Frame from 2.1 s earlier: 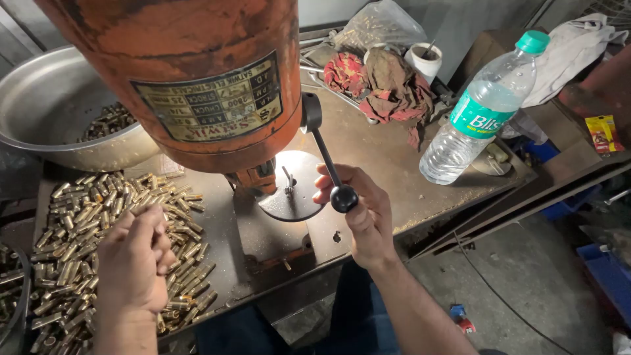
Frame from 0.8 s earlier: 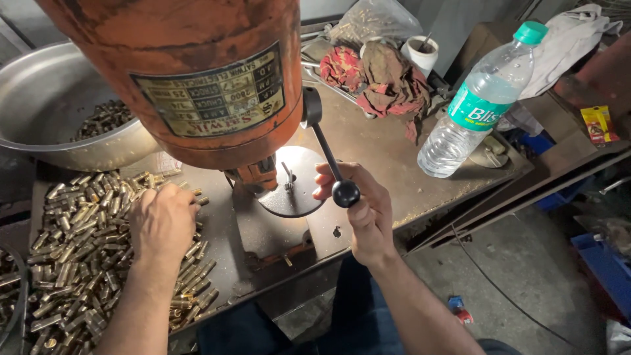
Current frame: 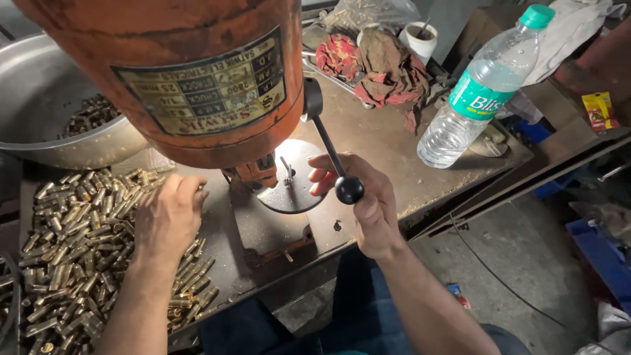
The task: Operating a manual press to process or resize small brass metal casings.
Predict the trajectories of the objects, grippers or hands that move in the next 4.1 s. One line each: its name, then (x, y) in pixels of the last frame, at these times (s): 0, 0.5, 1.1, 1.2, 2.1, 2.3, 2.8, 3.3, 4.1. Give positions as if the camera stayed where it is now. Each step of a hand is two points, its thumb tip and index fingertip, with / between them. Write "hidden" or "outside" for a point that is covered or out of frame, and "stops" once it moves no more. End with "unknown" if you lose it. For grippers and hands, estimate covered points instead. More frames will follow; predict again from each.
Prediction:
black press lever with ball knob: (333, 157) (329, 156) (334, 154) (334, 154) (330, 153) (329, 153) (322, 151) (321, 149) (329, 151)
small brass casing: hidden hidden hidden hidden (254, 193) (256, 191) (258, 192) (260, 191) (153, 232)
left hand: (205, 192)/(202, 182) (200, 185)/(188, 176) (200, 182)/(191, 181) (200, 181)/(192, 175) (253, 200)/(243, 188) (254, 199)/(245, 187) (257, 198)/(248, 188) (260, 197)/(249, 188) (135, 194)/(149, 205)
right hand: (374, 209)/(316, 165) (374, 183)/(305, 187) (378, 184)/(310, 191) (378, 182)/(311, 190) (374, 191)/(312, 177) (370, 192)/(312, 158) (334, 181)/(318, 146) (330, 177)/(317, 147) (375, 209)/(312, 173)

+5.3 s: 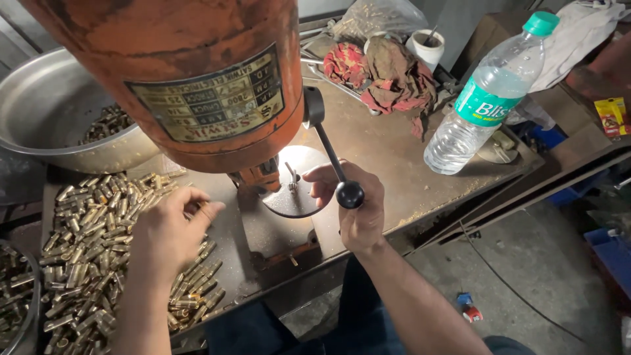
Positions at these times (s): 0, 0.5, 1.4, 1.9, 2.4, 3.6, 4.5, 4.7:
left hand: (214, 208)/(200, 205) (256, 205)/(247, 194) (262, 204)/(253, 195) (261, 204)/(252, 194) (261, 204)/(252, 194) (257, 207)/(251, 196) (198, 220)/(204, 223) (204, 224)/(203, 222)
right hand: (377, 216)/(315, 178) (372, 216)/(309, 177) (337, 191)/(316, 159) (336, 189)/(316, 161) (334, 187)/(315, 161) (372, 212)/(312, 163) (372, 213)/(310, 172) (373, 214)/(310, 170)

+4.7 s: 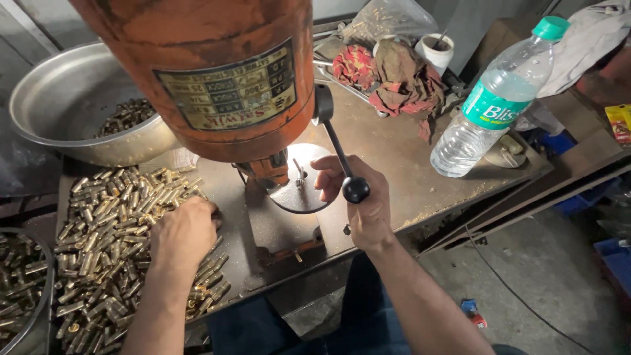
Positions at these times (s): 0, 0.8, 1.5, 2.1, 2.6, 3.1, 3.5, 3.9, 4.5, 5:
left hand: (213, 217)/(213, 215) (267, 200)/(258, 190) (271, 199)/(261, 192) (271, 200)/(262, 191) (271, 200)/(262, 192) (210, 197)/(210, 197) (219, 217)/(214, 212) (225, 238)/(222, 229) (213, 243)/(217, 243) (253, 202)/(248, 191)
right hand: (381, 207)/(319, 166) (381, 213)/(320, 166) (348, 192)/(335, 155) (339, 184)/(330, 155) (375, 208)/(323, 153) (404, 210)/(322, 157) (394, 203)/(320, 158) (393, 203)/(320, 160) (388, 202)/(322, 161) (386, 207)/(322, 162)

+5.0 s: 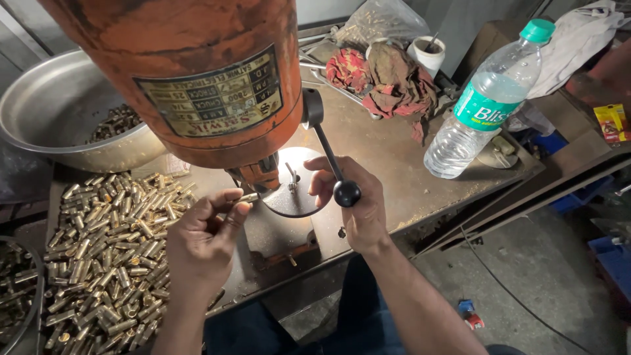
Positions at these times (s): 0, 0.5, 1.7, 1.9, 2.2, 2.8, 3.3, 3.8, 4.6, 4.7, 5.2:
small brass casing: (246, 199) (262, 198) (263, 197) (260, 197) hidden hidden hidden hidden hidden hidden hidden
left hand: (246, 207)/(240, 196) (261, 202)/(252, 195) (261, 203)/(252, 196) (261, 206)/(253, 196) (231, 203)/(229, 197) (202, 213)/(200, 205) (193, 212)/(184, 218) (211, 236)/(205, 226) (257, 205)/(249, 195) stops
right hand: (376, 210)/(313, 166) (350, 196)/(315, 161) (337, 192)/(314, 157) (369, 205)/(312, 157) (369, 207)/(313, 161) (367, 209)/(311, 162) (368, 207)/(313, 162) (366, 207)/(311, 162) (364, 206)/(312, 165) (349, 198)/(314, 164) (331, 189)/(313, 163)

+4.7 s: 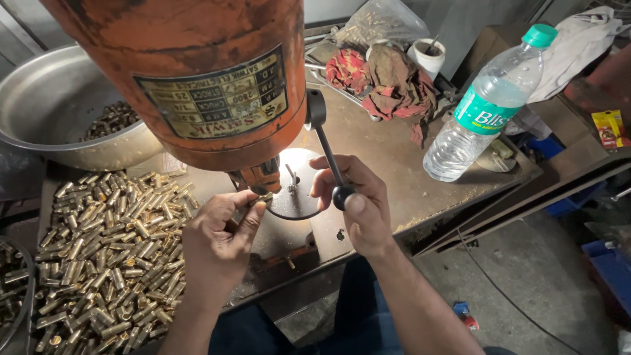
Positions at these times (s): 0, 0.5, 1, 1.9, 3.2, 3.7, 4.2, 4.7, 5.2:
black press lever with ball knob: (331, 162) (326, 159) (325, 159) (334, 166) (346, 160) (345, 158) (342, 154) (337, 158) (330, 156)
left hand: (261, 206)/(253, 195) (261, 205)/(253, 196) (262, 205)/(254, 196) (139, 105)/(130, 107) (215, 180)/(200, 179) (205, 177)/(194, 180) (258, 209)/(252, 194) (267, 200)/(257, 191) (264, 198)/(254, 189)
right hand: (356, 199)/(318, 164) (337, 190)/(318, 163) (330, 185)/(316, 161) (373, 219)/(321, 168) (357, 213)/(396, 180) (291, 221)/(367, 181) (301, 234)/(371, 181) (348, 197)/(359, 180) (338, 194)/(348, 178)

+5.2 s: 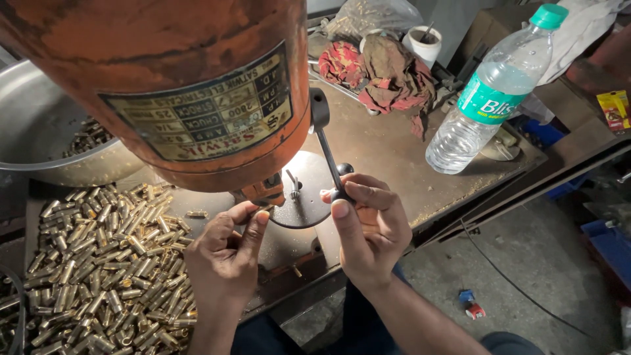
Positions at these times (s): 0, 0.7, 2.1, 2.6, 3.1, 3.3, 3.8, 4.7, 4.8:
black press lever with ball knob: (331, 166) (352, 150) (343, 165) (337, 169) (332, 165) (330, 163) (328, 163) (335, 164) (337, 164)
small brass casing: (196, 214) (196, 214) (226, 220) (261, 208) (264, 209) (264, 208) (264, 210) hidden hidden
left hand: (263, 214)/(251, 204) (263, 215)/(252, 203) (224, 224)/(218, 216) (259, 216)/(248, 205) (263, 215)/(251, 202) (261, 215)/(251, 205) (261, 216)/(251, 206) (188, 221)/(187, 217) (200, 239)/(194, 229)
right hand: (342, 206)/(352, 188) (340, 232)/(360, 173) (327, 235)/(333, 197) (357, 230)/(387, 189) (343, 210)/(359, 192) (343, 210)/(356, 191) (335, 203)/(349, 187) (324, 229)/(340, 186) (326, 227)/(342, 185)

